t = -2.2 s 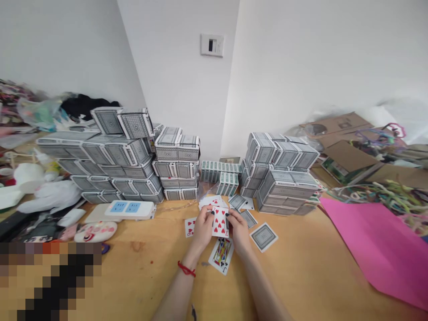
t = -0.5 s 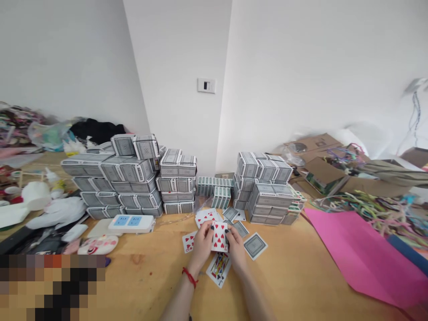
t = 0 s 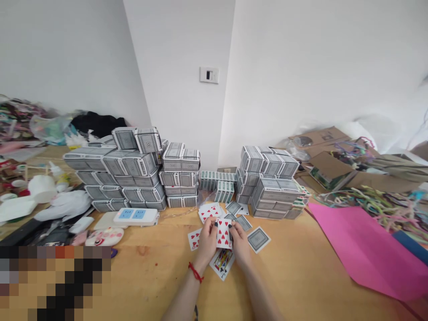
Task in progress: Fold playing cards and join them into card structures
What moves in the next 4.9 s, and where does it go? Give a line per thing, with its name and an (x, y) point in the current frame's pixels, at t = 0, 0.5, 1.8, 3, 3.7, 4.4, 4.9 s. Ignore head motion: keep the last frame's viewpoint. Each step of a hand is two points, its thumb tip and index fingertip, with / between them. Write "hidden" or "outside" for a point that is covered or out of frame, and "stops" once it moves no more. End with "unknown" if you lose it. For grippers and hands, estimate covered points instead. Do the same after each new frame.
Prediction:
red hearts playing card: (224, 234) (224, 233) (222, 234) (220, 226) (216, 229) (217, 234) (223, 232)
left hand: (216, 227)/(219, 221) (218, 228)/(222, 224) (217, 229)/(218, 229) (215, 229)/(215, 226) (212, 226)/(211, 218) (213, 226)/(213, 227) (216, 228)/(216, 228)
right hand: (230, 227)/(228, 226) (231, 229)/(228, 222) (229, 230)/(226, 225) (228, 227)/(227, 221) (225, 230)/(223, 220) (223, 233)/(222, 233) (231, 224)/(228, 225)

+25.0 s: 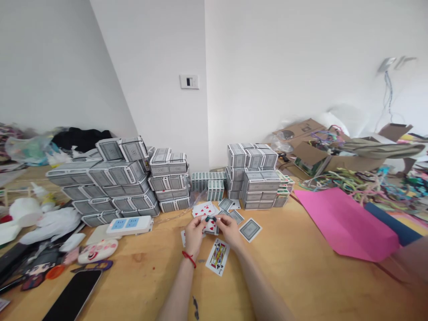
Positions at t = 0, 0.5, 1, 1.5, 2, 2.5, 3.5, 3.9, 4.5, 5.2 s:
right hand: (216, 221)/(214, 220) (212, 224)/(214, 229) (223, 215)/(222, 218) (217, 221)/(216, 219) (217, 220)/(218, 222) (213, 223)/(210, 224) (217, 220)/(214, 220) stops

